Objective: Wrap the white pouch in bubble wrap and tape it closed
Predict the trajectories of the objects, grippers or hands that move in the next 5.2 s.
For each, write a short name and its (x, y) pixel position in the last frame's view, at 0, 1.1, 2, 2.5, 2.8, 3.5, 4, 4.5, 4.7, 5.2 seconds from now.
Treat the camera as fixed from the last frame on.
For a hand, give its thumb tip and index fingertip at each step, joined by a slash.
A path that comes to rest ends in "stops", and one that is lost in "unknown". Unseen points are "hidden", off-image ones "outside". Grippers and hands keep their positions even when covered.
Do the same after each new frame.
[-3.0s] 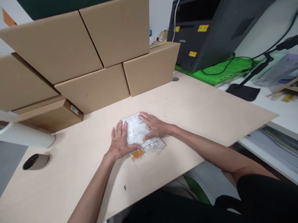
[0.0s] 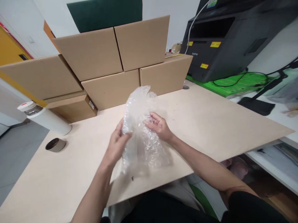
clear bubble wrap sheet: (143, 133) (146, 123) (147, 126) (145, 127) (145, 129) (135, 135) (141, 130) (142, 132) (141, 132) (151, 125)
white pouch with yellow print: (135, 131) (142, 132) (123, 133) (109, 134) (108, 139) (104, 152) (129, 138) (129, 139) (128, 139) (148, 127)
right hand: (144, 124)/(144, 117) (167, 109)/(164, 108) (171, 109)/(173, 102) (172, 111)/(176, 104) (171, 111)/(176, 105) (117, 155)/(115, 154) (142, 134)/(138, 130) (136, 136)/(133, 129) (134, 138)/(132, 136) (152, 120)/(143, 125)

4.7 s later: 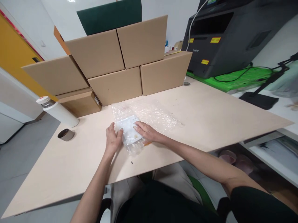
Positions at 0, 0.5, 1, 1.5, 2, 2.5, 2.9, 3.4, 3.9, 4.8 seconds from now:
clear bubble wrap sheet: (141, 124) (149, 116) (154, 114) (158, 129) (147, 129) (146, 129) (146, 128) (145, 128) (144, 127) (142, 127)
white pouch with yellow print: (129, 129) (145, 118) (150, 115) (155, 127) (144, 125) (144, 125) (144, 126) (144, 126) (144, 126) (127, 128)
left hand: (123, 129)/(116, 123) (144, 117)/(142, 114) (163, 122)/(162, 117) (146, 121)/(143, 111) (133, 121)/(129, 118) (142, 127)/(137, 114) (143, 136)/(137, 114) (141, 140)/(139, 116) (140, 140)/(138, 116) (119, 128)/(120, 123)
right hand: (134, 128)/(133, 127) (150, 110)/(143, 116) (165, 104)/(166, 105) (159, 123)/(155, 120) (145, 114)/(149, 113) (142, 123)/(141, 111) (145, 131)/(141, 113) (149, 135)/(142, 114) (149, 136)/(142, 115) (159, 109)/(159, 104)

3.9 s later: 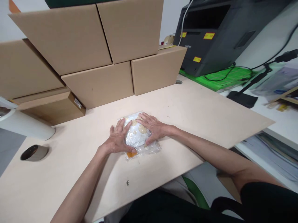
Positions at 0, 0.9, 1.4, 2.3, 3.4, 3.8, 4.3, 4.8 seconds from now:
clear bubble wrap sheet: (138, 135) (136, 138) (130, 137) (140, 139) (142, 136) (141, 135) (137, 133) (140, 137)
white pouch with yellow print: (136, 130) (117, 138) (121, 140) (128, 144) (129, 144) (116, 148) (106, 149) (97, 150)
left hand: (134, 151)/(131, 122) (107, 145)/(108, 136) unknown
right hand: (145, 146)/(135, 120) (156, 115)/(154, 109) (159, 114)/(158, 109) (172, 106)/(169, 105) (164, 112)/(166, 107) (164, 112)/(165, 107) (164, 112)/(164, 107) (167, 109)/(168, 105)

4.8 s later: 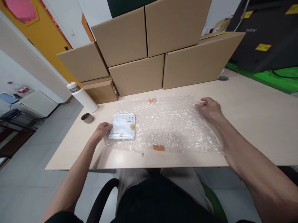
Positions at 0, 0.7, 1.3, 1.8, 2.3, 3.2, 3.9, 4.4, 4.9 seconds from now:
clear bubble wrap sheet: (161, 124) (154, 124) (158, 126) (174, 115) (176, 115) (163, 124) stops
white pouch with yellow print: (123, 126) (143, 123) (143, 129) (170, 113) (171, 115) (159, 119) (159, 120) stops
left hand: (113, 125)/(110, 129) (145, 122)/(143, 130) (134, 131)/(127, 124) (185, 122)/(182, 115) (189, 131)/(185, 122) (150, 108)/(142, 105) (164, 124)/(157, 109) (162, 132)/(157, 109) (162, 133)/(157, 109)
right hand: (197, 103)/(200, 100) (150, 122)/(139, 127) (145, 132)/(145, 128) (186, 114)/(177, 117) (174, 109)/(182, 111) (163, 109)/(167, 107) (159, 112)/(159, 105) (158, 120)/(159, 109) (156, 124)/(157, 107)

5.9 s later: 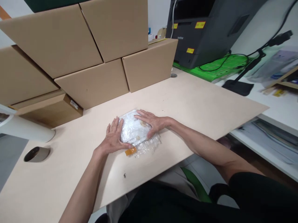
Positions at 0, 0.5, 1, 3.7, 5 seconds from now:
clear bubble wrap sheet: (138, 133) (140, 130) (133, 129) (145, 131) (143, 126)
white pouch with yellow print: (135, 128) (135, 127) (114, 132) (105, 149) (127, 136)
left hand: (132, 146)/(123, 120) (148, 151)/(143, 127) (102, 137)/(106, 134) (89, 160)/(89, 165) (130, 142)/(128, 135)
right hand: (146, 141)/(133, 117) (145, 112)/(143, 108) (155, 101)/(154, 96) (166, 101)/(169, 97) (134, 136)/(132, 139)

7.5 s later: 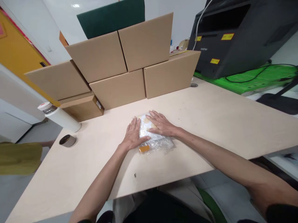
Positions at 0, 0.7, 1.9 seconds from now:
clear bubble wrap sheet: (152, 133) (152, 133) (140, 121)
white pouch with yellow print: (149, 128) (150, 127) (124, 118)
left hand: (149, 137)/(139, 120) (149, 142)/(141, 120) (112, 120)/(115, 119)
right hand: (147, 130)/(146, 116) (148, 135)/(145, 117) (169, 111)/(167, 109)

